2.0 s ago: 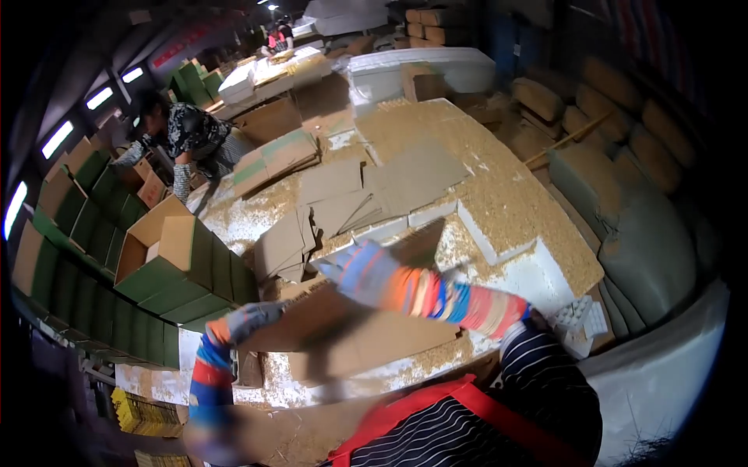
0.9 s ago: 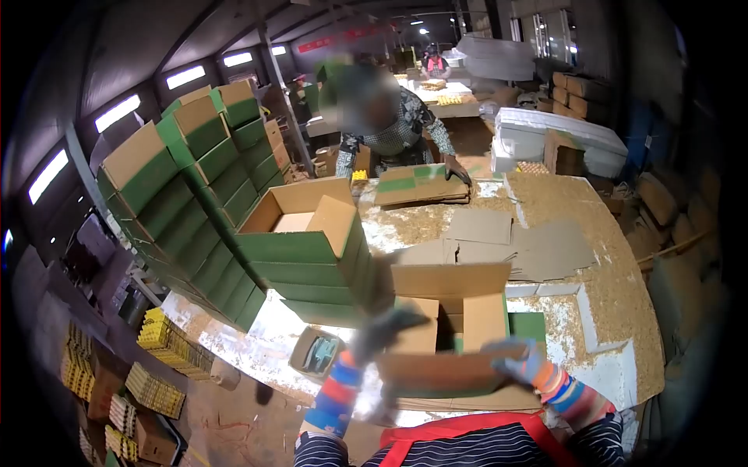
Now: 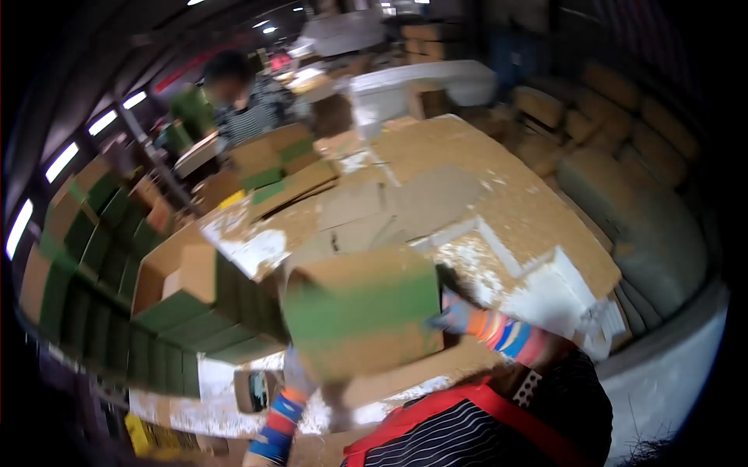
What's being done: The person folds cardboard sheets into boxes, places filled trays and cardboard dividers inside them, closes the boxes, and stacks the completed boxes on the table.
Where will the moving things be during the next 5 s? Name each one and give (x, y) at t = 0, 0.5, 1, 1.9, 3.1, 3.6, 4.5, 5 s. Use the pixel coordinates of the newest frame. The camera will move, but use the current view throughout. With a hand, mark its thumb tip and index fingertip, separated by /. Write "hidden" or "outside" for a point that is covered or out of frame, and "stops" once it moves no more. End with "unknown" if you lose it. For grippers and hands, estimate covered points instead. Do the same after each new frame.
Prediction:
green and brown cardboard box: (362, 313) (389, 310) (385, 319) (394, 332) (388, 321) stops
white foam tray filled with husks: (514, 228) (522, 229) (500, 301) (370, 332) (391, 330) (391, 330) hidden hidden
flat cardboard divider sheet: hidden hidden hidden hidden (377, 228) (360, 232) (371, 320) (374, 335)
left hand: (325, 362)/(320, 342) (318, 334)/(318, 302) (318, 338)/(319, 307) (308, 327)/(309, 316) (245, 398)/(243, 399) (259, 331)/(261, 319) (328, 330)/(316, 298) (291, 340)/(299, 330)
right hand: (423, 326)/(412, 287) (498, 263)/(509, 249) (509, 292)/(513, 259) (362, 307)/(347, 294) (408, 236)/(406, 209) (373, 264)/(359, 230) (433, 300)/(416, 310) (450, 296)/(436, 287)

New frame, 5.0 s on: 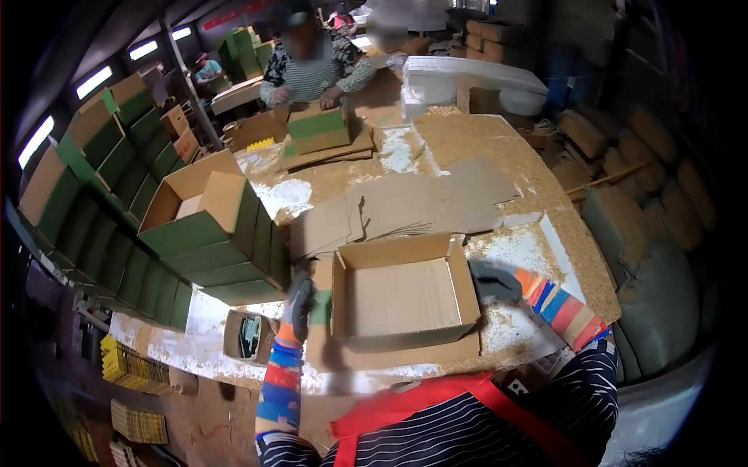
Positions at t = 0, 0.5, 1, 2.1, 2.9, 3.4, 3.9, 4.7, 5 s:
green and brown cardboard box: (401, 292) (393, 270) (198, 169) (178, 185) stops
green and brown cardboard box: hidden hidden (339, 314) (398, 297) (365, 278) (382, 291) (390, 294) (388, 304) (392, 301)
white foam tray filled with husks: hidden hidden hidden (588, 267) (588, 267) (588, 267) (605, 278) (563, 257) (542, 247)
flat cardboard divider sheet: (400, 298) (400, 268) (176, 163) (170, 181) stops
left hand: (304, 288)/(315, 280) (343, 288)/(327, 266) (143, 242)/(156, 228) (337, 307)/(355, 297) (337, 286)/(290, 255) (318, 288)/(314, 286) (322, 279)/(313, 248) (329, 291)/(311, 256) (336, 284)/(319, 259)
right hand: (472, 281)/(459, 270) (456, 270)/(442, 270) (246, 163)/(252, 156) (412, 291)/(413, 259) (407, 270)/(404, 237) (427, 272)/(418, 258) (563, 271)/(571, 269) (551, 305)/(560, 286) (566, 297)/(572, 272)

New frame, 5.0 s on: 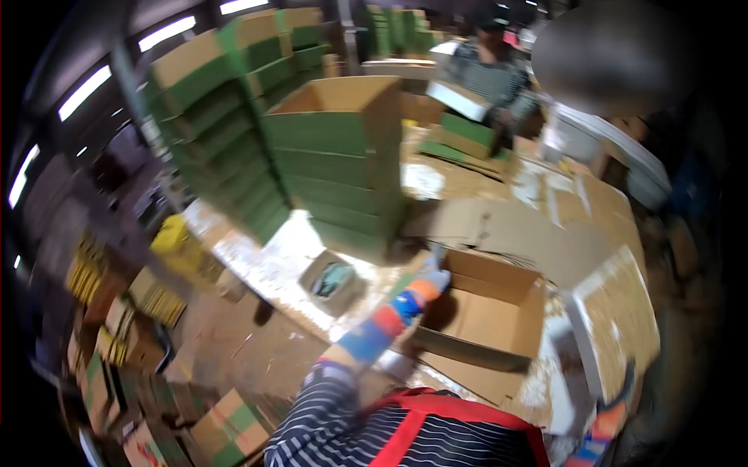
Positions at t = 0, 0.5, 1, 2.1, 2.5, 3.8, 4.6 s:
green and brown cardboard box: (482, 309) (495, 320) (482, 314) (483, 313) (483, 313) (504, 184) (332, 82)
green and brown cardboard box: hidden hidden hidden hidden hidden (446, 311) (418, 316)
white foam tray filled with husks: (616, 325) (500, 304) (482, 307) (474, 327) hidden hidden hidden
flat cardboard divider sheet: hidden hidden hidden (521, 227) (481, 287) hidden hidden
left hand: (441, 272)/(437, 244) (430, 257)/(432, 256) (436, 264)/(436, 262) (339, 264)/(342, 249) (428, 267)/(429, 245) (361, 173)/(367, 159) (388, 276)/(388, 238)
right hand: (610, 380)/(624, 361) (550, 313)/(538, 307) (520, 318)/(521, 310) (520, 251)/(520, 240) (529, 302)/(508, 295) (541, 241)/(537, 229) (440, 227)/(445, 209)

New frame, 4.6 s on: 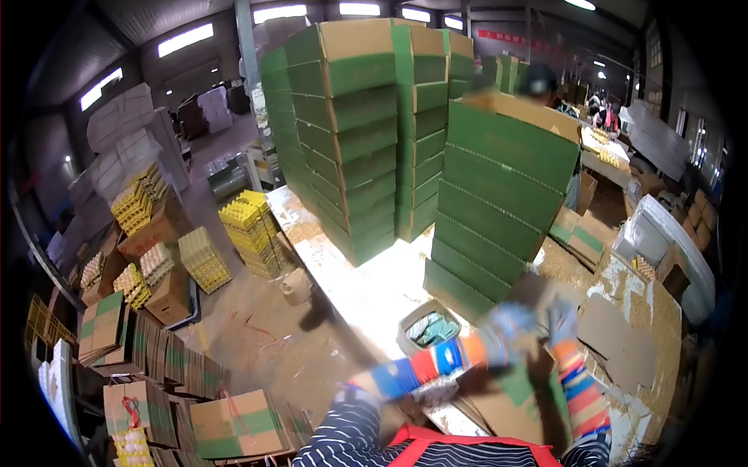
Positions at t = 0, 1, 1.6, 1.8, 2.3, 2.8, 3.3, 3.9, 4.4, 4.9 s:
green and brown cardboard box: (514, 391) (564, 397) (564, 388) (551, 396) (545, 380) (563, 404) (570, 396) (561, 398) (550, 412) (562, 400)
white foam tray filled with husks: hidden hidden (651, 441) (651, 441) (651, 441) (653, 437) (575, 461) (658, 382) (560, 404) (551, 405)
left hand: (517, 353)/(531, 317) (558, 361)/(570, 340) (548, 385)/(550, 326) (547, 370)/(539, 324) (492, 381)/(493, 366) (544, 412)/(534, 385) (546, 385)/(547, 374) (534, 375)/(541, 355) (534, 366)/(536, 355) (472, 342)/(469, 325)
right hand: (558, 312)/(564, 295) (581, 426)/(599, 415) (607, 387)/(616, 372) (577, 418)/(588, 394) (556, 438)/(577, 420) (631, 441)/(641, 440) (590, 464)/(605, 458) (674, 383)/(667, 376) (579, 385)/(573, 368) (564, 418)/(570, 406)

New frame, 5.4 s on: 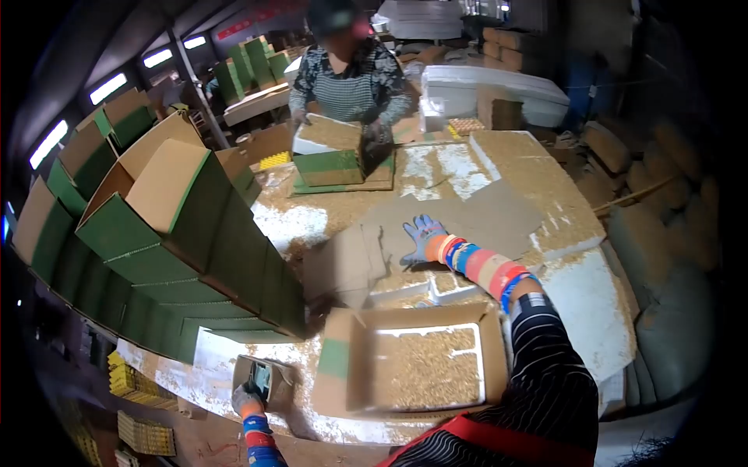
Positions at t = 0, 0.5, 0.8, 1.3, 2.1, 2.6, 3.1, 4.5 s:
green and brown cardboard box: (430, 356) (430, 356) (430, 356) (432, 364) (203, 83) (115, 154) stops
green and brown cardboard box: hidden hidden hidden hidden (362, 398) (362, 398) (407, 382) (423, 365)
flat cardboard divider sheet: (403, 228) (419, 233) (407, 339) (426, 370) (233, 42) hidden hidden hidden
left hand: (258, 388)/(253, 387) (251, 362)/(254, 349) (299, 355)/(306, 350) (354, 372)/(356, 351) (81, 249)/(81, 233) (100, 247)/(97, 235) (388, 425)/(396, 403) (347, 379)/(371, 342)
right hand: (403, 261)/(406, 230) (444, 253)/(443, 245) (467, 372)/(442, 368) (513, 352)/(492, 348) (293, 105)/(273, 107) (185, 161)/(208, 174) (426, 440)/(426, 402) (467, 369)/(459, 330)

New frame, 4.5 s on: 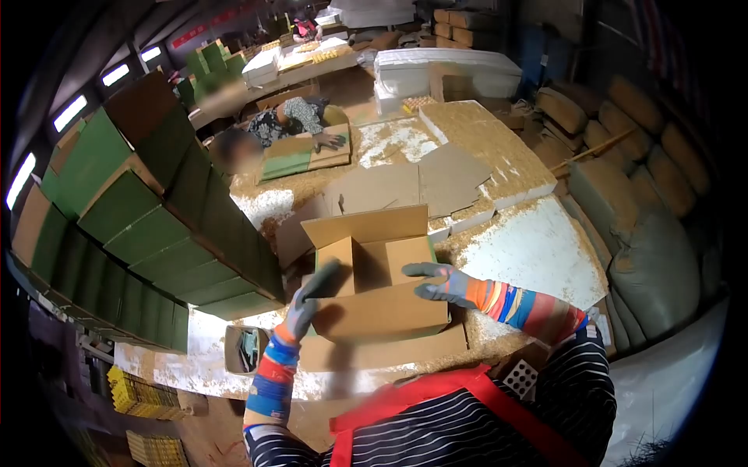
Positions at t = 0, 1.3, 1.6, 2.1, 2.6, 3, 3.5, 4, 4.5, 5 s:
green and brown cardboard box: (376, 278) (381, 286) (395, 278) (404, 285) (389, 299) (383, 302) (377, 325) (388, 298) stops
white foam tray filled with husks: (422, 233) (422, 233) (432, 234) (504, 291) (503, 304) (424, 217) (381, 307) (396, 305) (392, 310) (392, 310)
flat cardboard divider sheet: hidden hidden hidden hidden hidden hidden hidden hidden (365, 195) (357, 230)
left hand: (314, 297)/(333, 269) (304, 304)/(293, 284) (334, 299)/(335, 271) (329, 315)/(332, 283) (325, 315)/(331, 281) (326, 295)/(312, 276) (313, 296)/(313, 287) (262, 311)/(252, 305) (243, 338)/(239, 338) (296, 296)/(288, 280)
right hand: (424, 290)/(411, 258) (444, 314)/(441, 272) (449, 220)/(455, 212) (520, 269)/(534, 264) (519, 275)/(523, 260) (441, 169)/(430, 168) (351, 292)/(346, 283) (382, 295)/(374, 278) (359, 227)/(350, 206) (406, 252)/(397, 245)

